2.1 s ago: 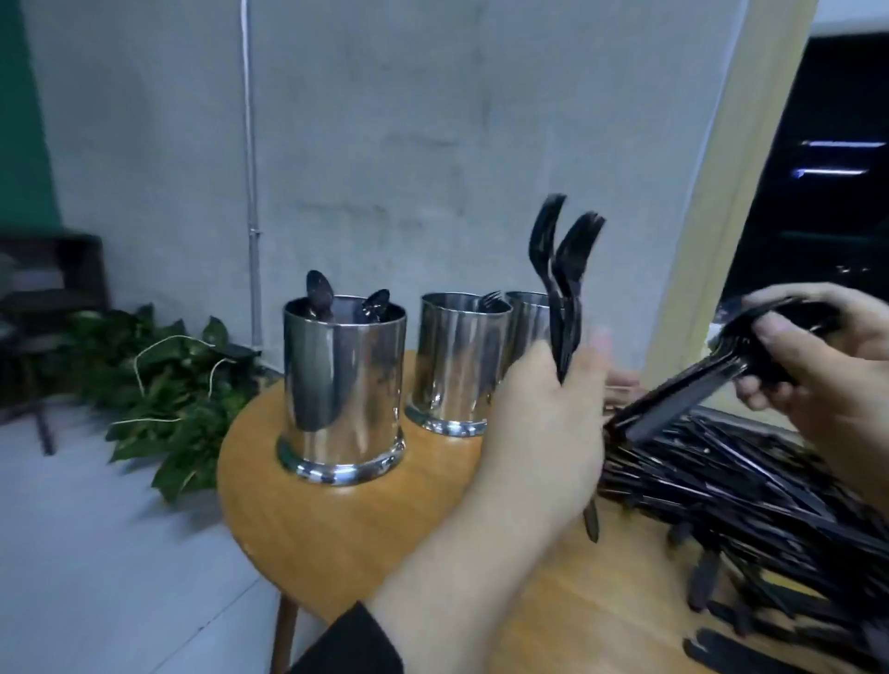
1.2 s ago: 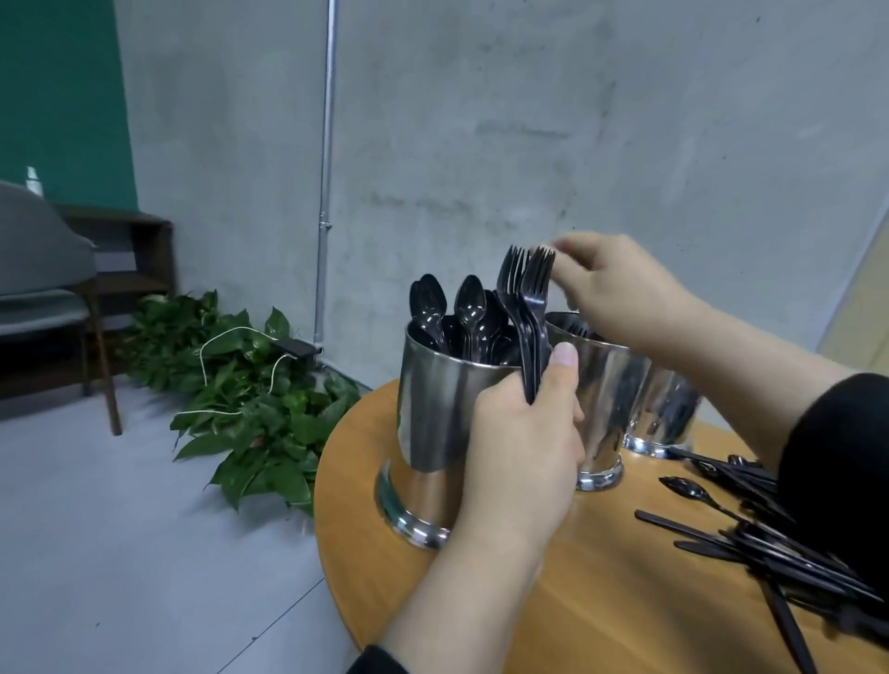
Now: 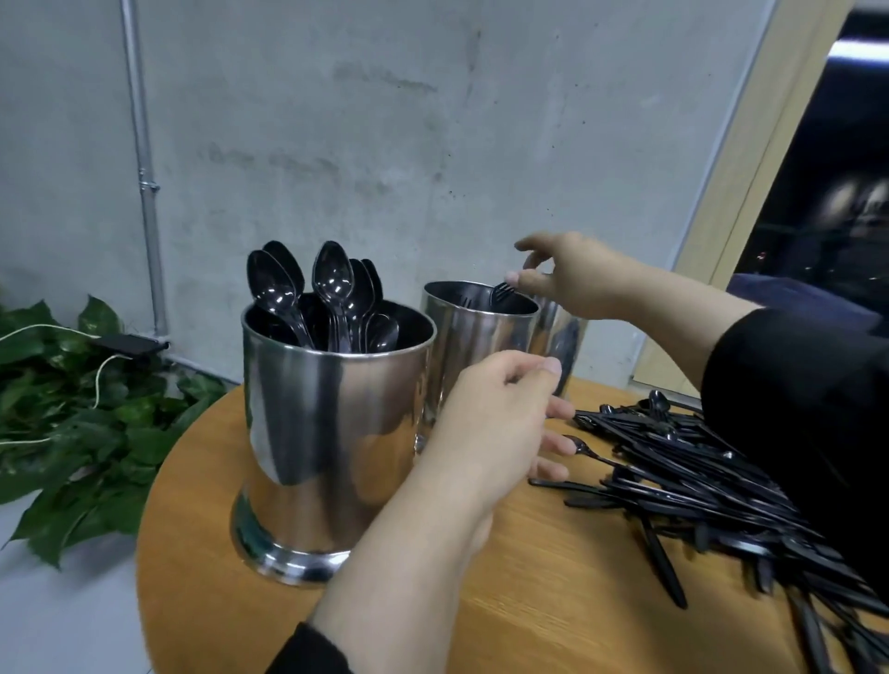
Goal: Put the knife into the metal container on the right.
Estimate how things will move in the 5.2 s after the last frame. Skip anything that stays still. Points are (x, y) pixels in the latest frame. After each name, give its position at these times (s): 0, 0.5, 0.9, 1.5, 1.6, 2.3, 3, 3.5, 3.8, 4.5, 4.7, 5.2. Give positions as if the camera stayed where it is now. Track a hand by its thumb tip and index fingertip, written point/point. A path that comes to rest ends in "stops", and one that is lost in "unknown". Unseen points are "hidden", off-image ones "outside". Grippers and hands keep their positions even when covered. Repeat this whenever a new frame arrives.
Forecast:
bunch of black plastic knives: hidden hidden hidden hidden hidden (762, 469) (779, 472) (776, 450) (819, 488) (764, 456) (770, 457) (774, 459)
left hand: (553, 360)/(570, 362) (678, 506)/(660, 475) (756, 538)/(704, 469) (796, 564)/(781, 529) (783, 550)/(776, 534) (755, 474)/(741, 488) (757, 473)/(771, 503) (759, 453)/(773, 477) (793, 494)/(820, 522) (780, 465)/(738, 487) (783, 466)/(748, 495) (783, 470)/(743, 500)
right hand: (507, 272)/(518, 248) (762, 489)/(749, 477) (800, 557)/(760, 505) (841, 573)/(813, 540) (846, 563)/(827, 549) (869, 548)/(835, 494) (838, 569)/(805, 546) (851, 540)/(836, 535) (875, 524)/(859, 512) (827, 578)/(781, 535) (819, 580)/(779, 529) (833, 572)/(829, 567)

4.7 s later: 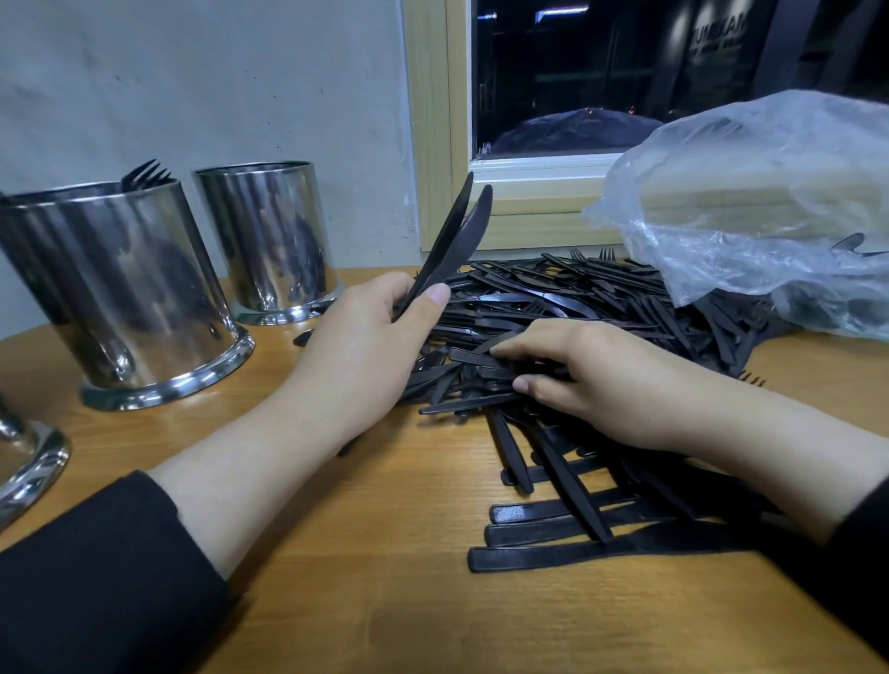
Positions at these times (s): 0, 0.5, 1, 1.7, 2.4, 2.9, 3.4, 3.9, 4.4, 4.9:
bunch of black plastic knives: (429, 275) (432, 275) (421, 267) (375, 250) (399, 254) (436, 276) (420, 270) (382, 245) (429, 276) (427, 269)
left hand: (435, 279)/(428, 323) (436, 283)/(421, 330) (437, 281)/(455, 316) (408, 243)/(421, 296) (416, 260)/(438, 290) (447, 294)/(434, 344) (444, 283)/(427, 326) (397, 249)/(418, 291) (442, 295)/(432, 333) (439, 287)/(442, 323)
right hand: (510, 381)/(483, 346) (506, 369)/(504, 365) (515, 341)/(474, 333) (581, 287)/(565, 285) (517, 346)/(505, 347) (533, 279)/(526, 239) (526, 353)/(507, 337) (552, 282)/(539, 280) (530, 344)/(510, 317) (521, 352)/(512, 351)

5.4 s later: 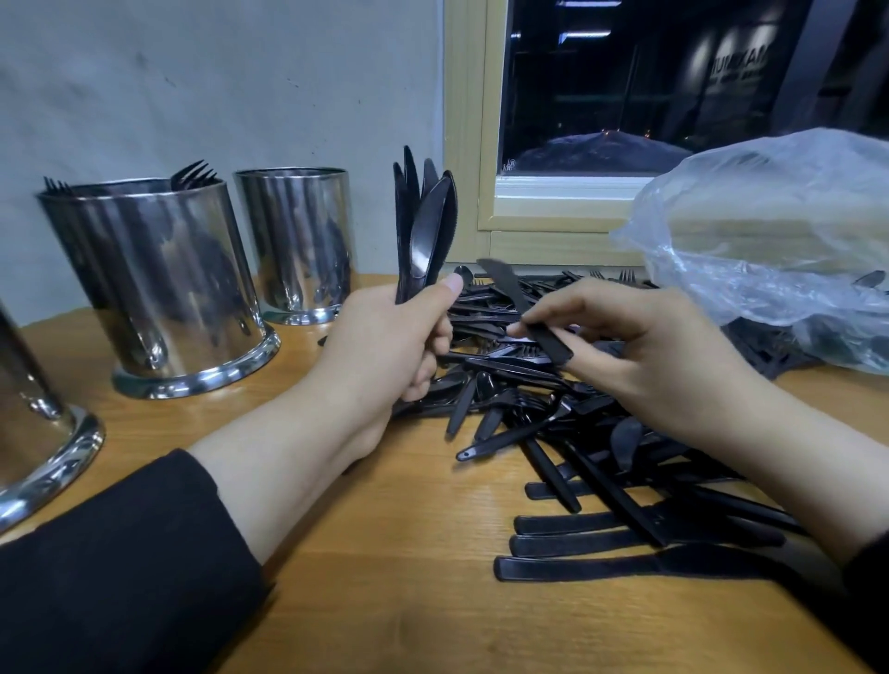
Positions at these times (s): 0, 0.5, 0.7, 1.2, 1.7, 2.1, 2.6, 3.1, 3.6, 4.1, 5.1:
bunch of black plastic knives: (418, 261) (440, 274) (388, 254) (429, 264) (433, 267) (437, 267) (478, 288) (494, 294) (420, 272) (405, 264) (469, 300)
bunch of black plastic forks: hidden hidden hidden hidden hidden hidden (530, 298) (544, 338) (469, 281) (452, 282) (515, 324)
left hand: (452, 278)/(443, 326) (480, 292)/(483, 325) (425, 254)/(431, 296) (466, 280)/(462, 311) (467, 285)/(462, 320) (476, 280)/(474, 325) (507, 326)/(509, 359) (515, 340)/(503, 372) (436, 306)/(445, 338) (419, 304)/(429, 310) (482, 354)/(465, 388)
right hand: (545, 341)/(525, 323) (516, 357)/(477, 337) (560, 331)/(543, 329) (535, 385)/(528, 365) (542, 387)/(528, 363) (538, 343)/(520, 330) (601, 269)/(590, 221) (580, 280)/(568, 283) (514, 399)/(505, 368) (531, 364)/(513, 357) (565, 287)/(579, 278)

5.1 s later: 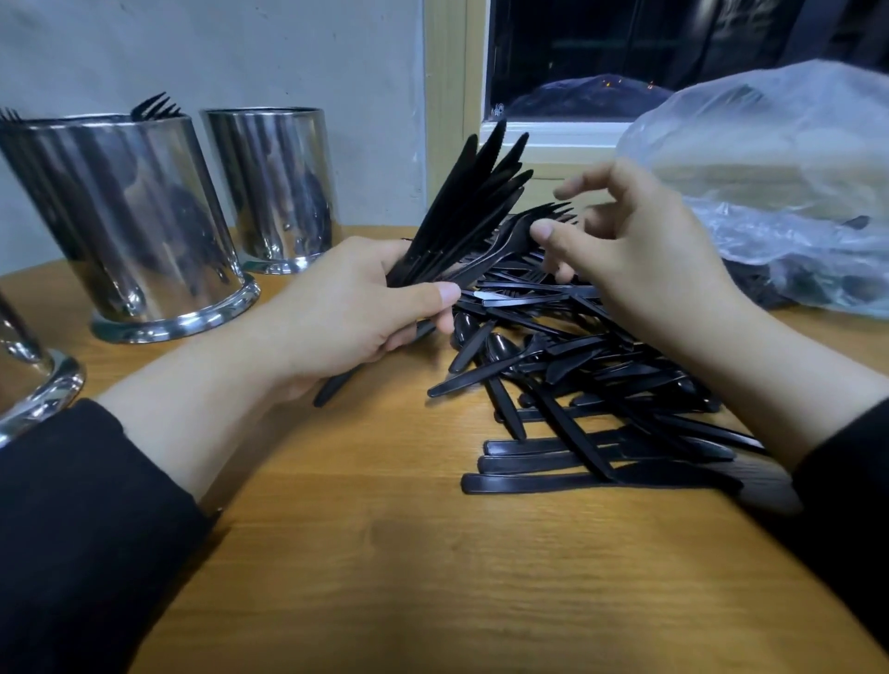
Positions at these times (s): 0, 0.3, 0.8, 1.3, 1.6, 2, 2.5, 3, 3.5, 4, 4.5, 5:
bunch of black plastic knives: (442, 233) (460, 234) (560, 197) (545, 237) (552, 240) (553, 238) (537, 224) (547, 234) (537, 217) (485, 191) (479, 188) (457, 187)
bunch of black plastic forks: (489, 258) (516, 256) (631, 214) (615, 252) (622, 257) (623, 257) (602, 243) (621, 261) (597, 231) (524, 195) (525, 189) (501, 192)
left hand: (455, 288)/(439, 323) (473, 286)/(462, 314) (556, 252)/(551, 289) (544, 278)/(543, 315) (555, 285)/(548, 324) (551, 285)/(559, 309) (541, 275)/(534, 318) (546, 287)/(548, 306) (544, 266)/(541, 304) (498, 232)/(501, 273) (491, 231)/(494, 271) (467, 229)/(473, 270)
right hand: (539, 220)/(554, 211) (553, 222)/(562, 240) (688, 256)/(705, 283) (737, 325)/(732, 321) (751, 400)/(728, 360) (705, 360)/(699, 352) (703, 279)/(691, 268) (701, 213)/(696, 200) (686, 175)/(689, 159) (558, 345)/(523, 329) (572, 297)/(567, 293) (610, 245)/(598, 244)

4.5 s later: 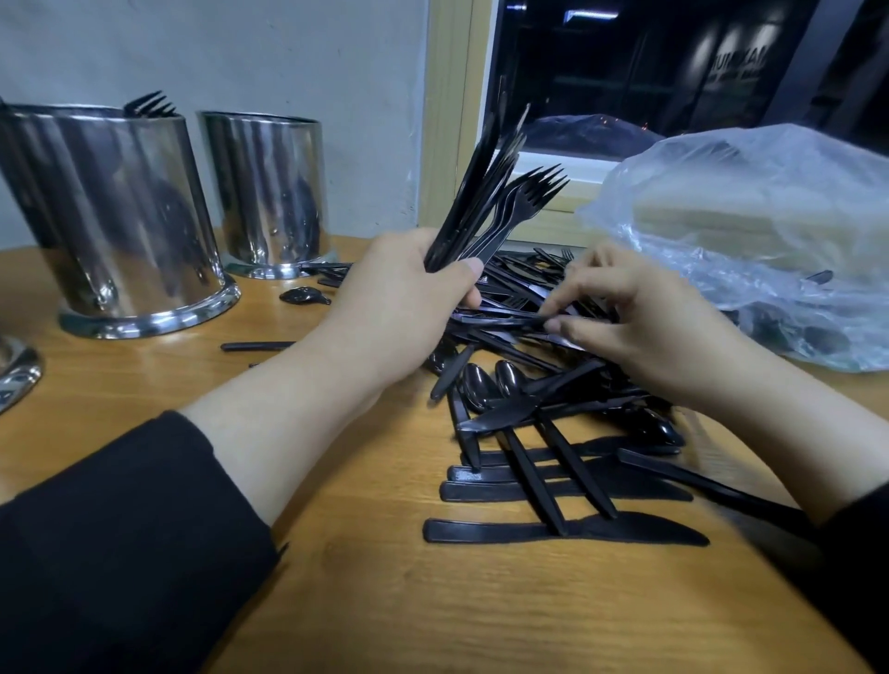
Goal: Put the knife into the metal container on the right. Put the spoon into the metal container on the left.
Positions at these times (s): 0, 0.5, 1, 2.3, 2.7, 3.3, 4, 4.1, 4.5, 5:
bunch of black plastic knives: (463, 215) (440, 212) (421, 211) (502, 267) (512, 264) (158, 168) (84, 168) (87, 171) (133, 271) (189, 251)
bunch of black plastic forks: (503, 222) (476, 224) (460, 217) (552, 271) (564, 288) (418, 128) (152, 126) stops
left hand: (471, 257)/(471, 296) (448, 253)/(451, 294) (434, 241)/(441, 275) (520, 308)/(511, 343) (529, 315)/(523, 339) (176, 167)/(184, 229) (73, 167)/(64, 242) (83, 174)/(61, 247) (166, 264)/(144, 298) (198, 284)/(188, 287)
right hand: (546, 328)/(541, 324) (586, 280)/(573, 279) (579, 285)/(574, 282) (602, 242)/(635, 206) (588, 236)/(566, 270) outside/(384, 57) outside outside outside (38, 194)/(150, 234)

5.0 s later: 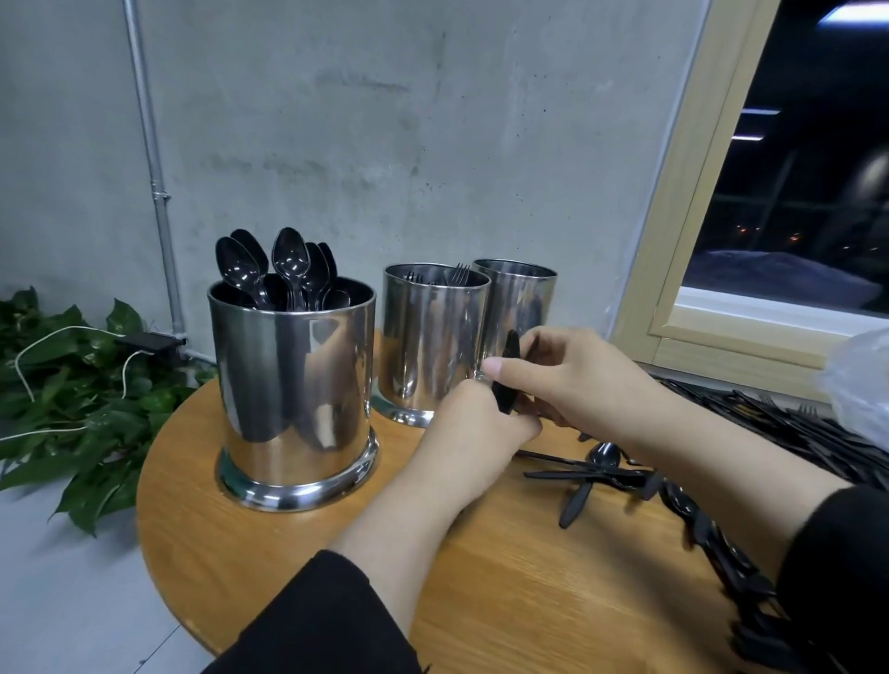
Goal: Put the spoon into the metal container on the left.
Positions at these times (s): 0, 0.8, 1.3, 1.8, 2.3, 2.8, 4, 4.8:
bunch of black plastic knives: (507, 382) (563, 372) (655, 278) (553, 222) (530, 263) stops
black plastic spoon: hidden hidden hidden hidden hidden (849, 623) (846, 639) (782, 477)
left hand: (530, 414)/(526, 417) (569, 390)/(552, 415) (629, 299)/(605, 272) (562, 328)/(561, 306) (572, 327)/(573, 317) (667, 461)/(631, 446) (694, 462)/(694, 460) (755, 464)/(762, 491)
right hand: (484, 358)/(516, 380) (576, 316)/(568, 376) (695, 239)/(672, 261) (571, 199)/(565, 213) (588, 240)/(610, 240) (812, 494)/(796, 497) (755, 530)/(735, 511) (830, 446)/(830, 442)

